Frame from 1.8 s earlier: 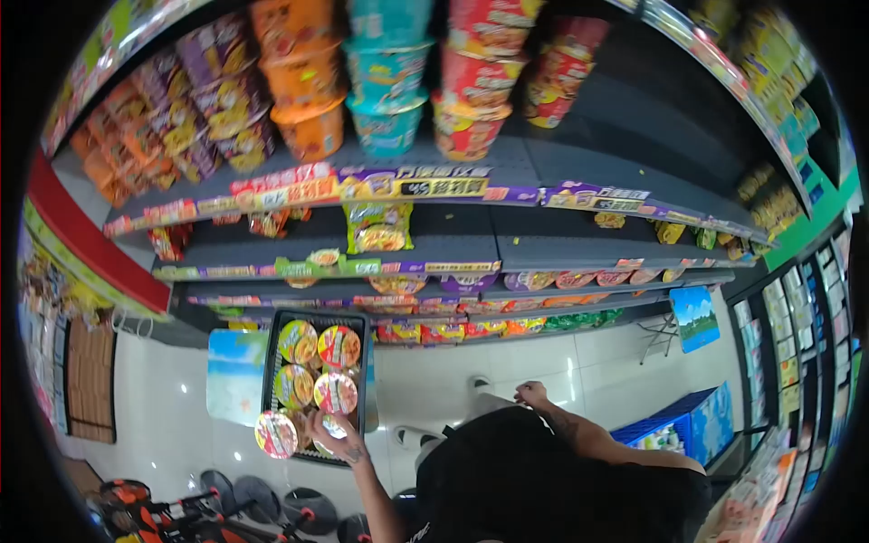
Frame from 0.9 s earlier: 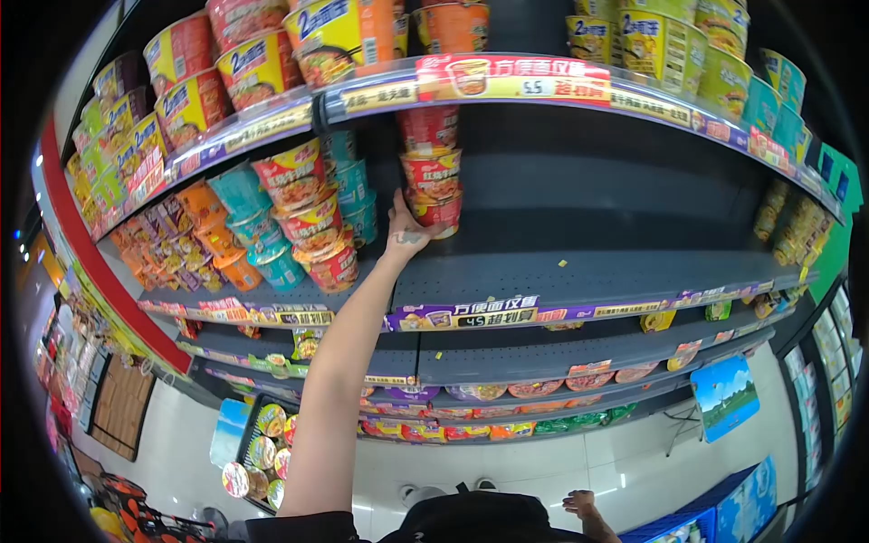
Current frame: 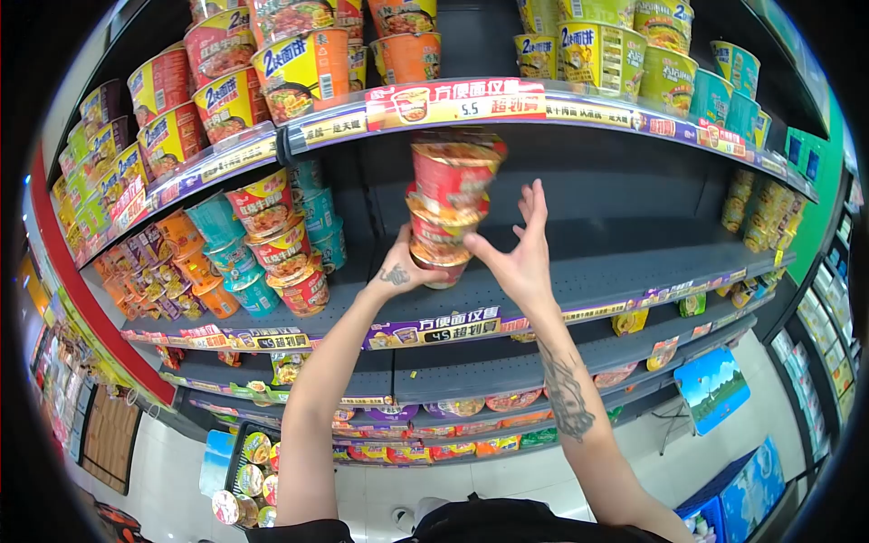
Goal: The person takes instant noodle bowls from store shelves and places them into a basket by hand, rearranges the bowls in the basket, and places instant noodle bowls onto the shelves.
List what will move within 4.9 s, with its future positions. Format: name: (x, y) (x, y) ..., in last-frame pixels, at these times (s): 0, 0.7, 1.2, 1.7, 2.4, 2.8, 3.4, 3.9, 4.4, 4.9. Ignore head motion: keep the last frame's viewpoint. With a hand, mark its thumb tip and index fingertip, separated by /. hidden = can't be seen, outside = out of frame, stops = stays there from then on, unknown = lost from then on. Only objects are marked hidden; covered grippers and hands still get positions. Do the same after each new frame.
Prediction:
red instant noodle bowl: (456, 168) (477, 333) (310, 494) (241, 511) (232, 475) stops
red instant noodle bowl: (445, 224) (418, 361) (306, 512) (277, 541) (256, 533) (243, 498) (244, 459) (245, 436) stops
red instant noodle bowl: (440, 265) (383, 368) (320, 519) outside hidden hidden (254, 498) (259, 524) stops
left hand: (448, 276)/(420, 221) (402, 408)/(336, 356) (342, 529)/(288, 507) outside outside/(264, 542) (242, 513)/(249, 510) (263, 506)/(228, 497) (271, 525)/(237, 524) (254, 534)/(229, 526) (246, 481)/(231, 465)
right hand: (469, 237)/(536, 184) (480, 474)/(472, 444) (359, 529)/(320, 493) (241, 496)/(247, 495) (235, 466)/(240, 470) (237, 458)/(246, 463) (245, 443)/(252, 451) (248, 427)/(254, 433) (258, 431)/(268, 440) (342, 479)/(351, 486)

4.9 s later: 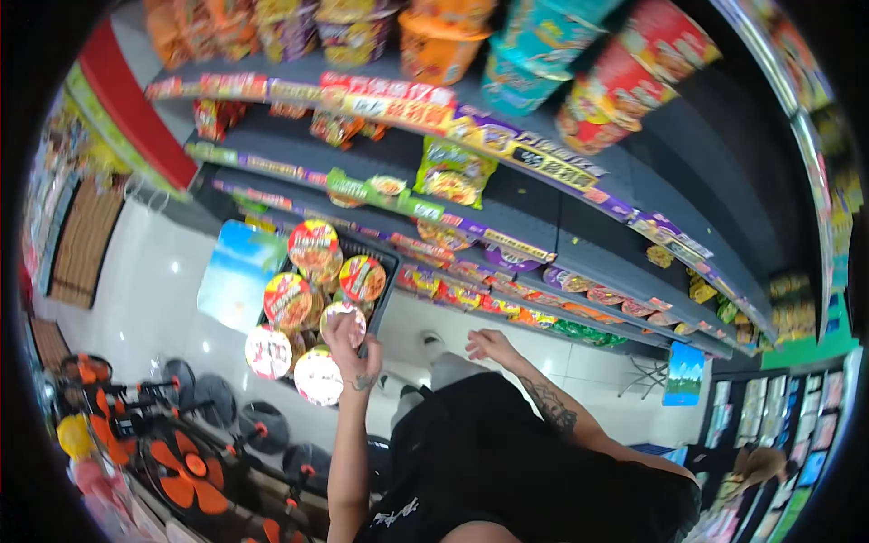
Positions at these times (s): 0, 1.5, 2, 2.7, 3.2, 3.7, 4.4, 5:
red instant noodle bowl: (669, 41) (714, 136) (656, 235) (330, 334) (336, 326) stops
red instant noodle bowl: (627, 84) (690, 146) (572, 263) (347, 425) (334, 429) (344, 388) (361, 268) (360, 262)
red instant noodle bowl: (593, 119) (640, 152) (507, 251) hidden hidden hidden (302, 341) (331, 331)
left hand: (366, 338)/(351, 313) (667, 187)/(675, 117) (551, 292)/(505, 246) (374, 432)/(325, 433) (356, 439)/(342, 434) (375, 404)/(323, 402) (335, 352)/(278, 351) (298, 308)/(326, 335)
right hand: (471, 332)/(468, 339) (730, 206)/(772, 188) (708, 372)/(716, 257) (344, 328)/(338, 307) (341, 317)/(340, 306) (347, 330)/(339, 318) (385, 253)/(387, 251) (379, 257)/(382, 258)

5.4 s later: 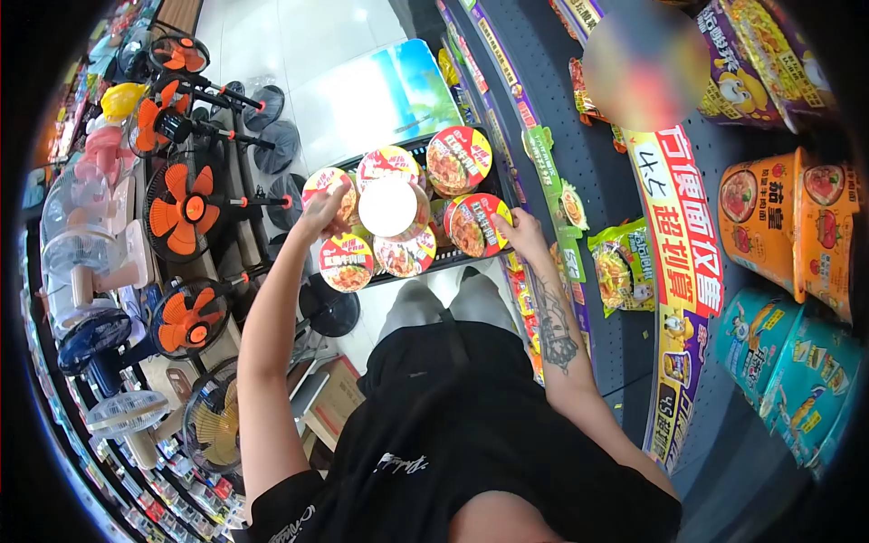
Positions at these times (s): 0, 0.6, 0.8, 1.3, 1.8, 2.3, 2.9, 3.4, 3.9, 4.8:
black plastic basket: (410, 214) (408, 212) (405, 215) (424, 258) (494, 411) (473, 503) (468, 536) outside outside (544, 541)
left hand: (346, 180)/(341, 215) (315, 213)/(327, 215) (314, 209)/(328, 212) (352, 198)/(361, 198) (514, 362)/(508, 348) (528, 508)/(527, 494) outside/(521, 536) outside outside outside/(561, 534)
right hand: (493, 216)/(504, 221) (475, 164)/(502, 164) (469, 173)/(498, 170) (508, 307)/(513, 307) (503, 489)/(489, 474) outside/(423, 534) outside outside outside outside

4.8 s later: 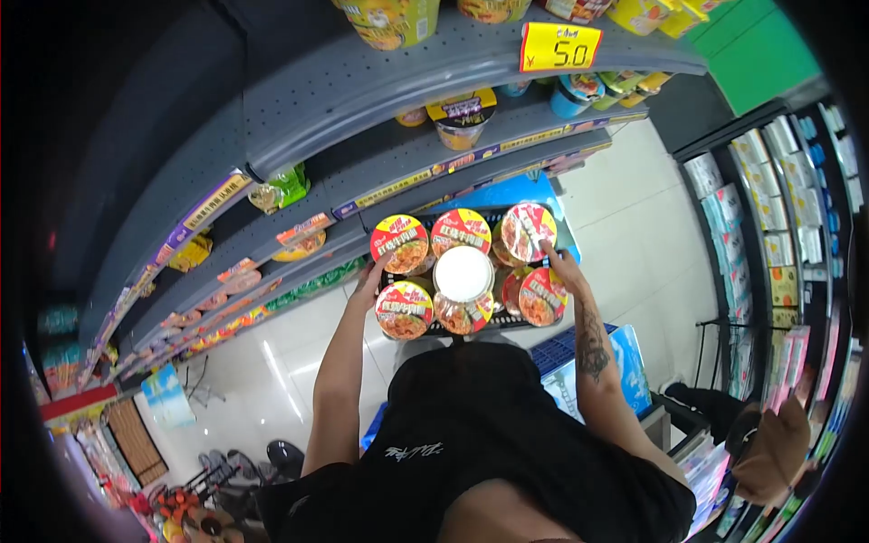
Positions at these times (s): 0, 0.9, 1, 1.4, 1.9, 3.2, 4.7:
red instant noodle bowl: (464, 312) (464, 312) (464, 312) (464, 312) hidden (527, 268) (221, 39)
red instant noodle bowl: (540, 296) (547, 269) (549, 269) (548, 263) (454, 306) (411, 343) (375, 345)
red instant noodle bowl: (463, 274) (482, 264) (478, 262) (412, 255) (408, 300) hidden hidden
left hand: (391, 252)/(388, 257) (508, 276)/(500, 232) (505, 278)/(506, 237) (382, 243)/(414, 235) (404, 272)/(431, 274) (407, 299)/(424, 292) (360, 305)/(377, 287)
right hand: (542, 241)/(550, 254) (574, 270)/(582, 267) (573, 282)/(579, 276) (565, 273)/(564, 268) (485, 307)/(493, 281) (564, 268)/(558, 269) (237, 61)/(203, 32)

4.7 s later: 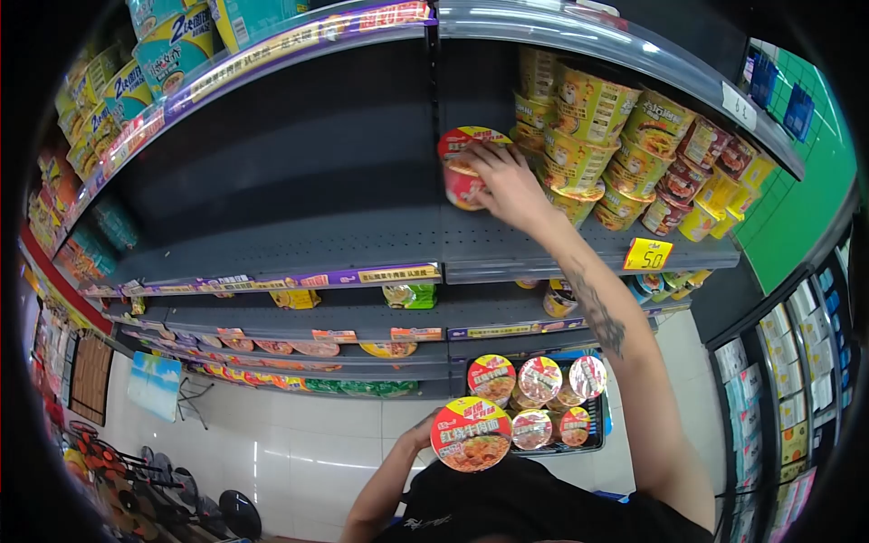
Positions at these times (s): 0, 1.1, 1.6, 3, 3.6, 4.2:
red instant noodle bowl: (471, 434) (428, 392) (434, 362) (474, 120) stops
red instant noodle bowl: hidden hidden (434, 417) (447, 386) (464, 334) (484, 84)
left hand: (457, 406)/(471, 398) (408, 384)/(424, 377) (419, 368)/(438, 360) (411, 353)/(430, 356) (439, 281)/(458, 291) (425, 329)/(470, 334)
right hand: (477, 191)/(467, 153) (451, 330)/(424, 298) (464, 410)/(433, 385) (450, 199)/(443, 179) (495, 376)/(459, 352) (483, 91)/(493, 49)

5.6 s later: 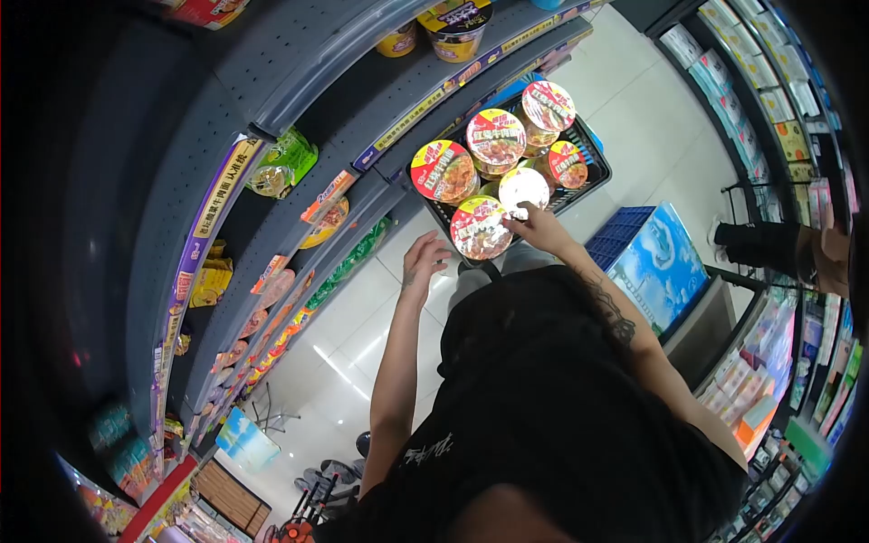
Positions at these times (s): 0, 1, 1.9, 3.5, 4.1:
left hand: (434, 241)/(437, 233) (454, 240)/(464, 228) (452, 248)/(464, 230) unknown
right hand: (506, 224)/(518, 208) (517, 218)/(506, 204) (562, 110)/(565, 124) (547, 201)/(566, 215) (519, 133)/(517, 142)

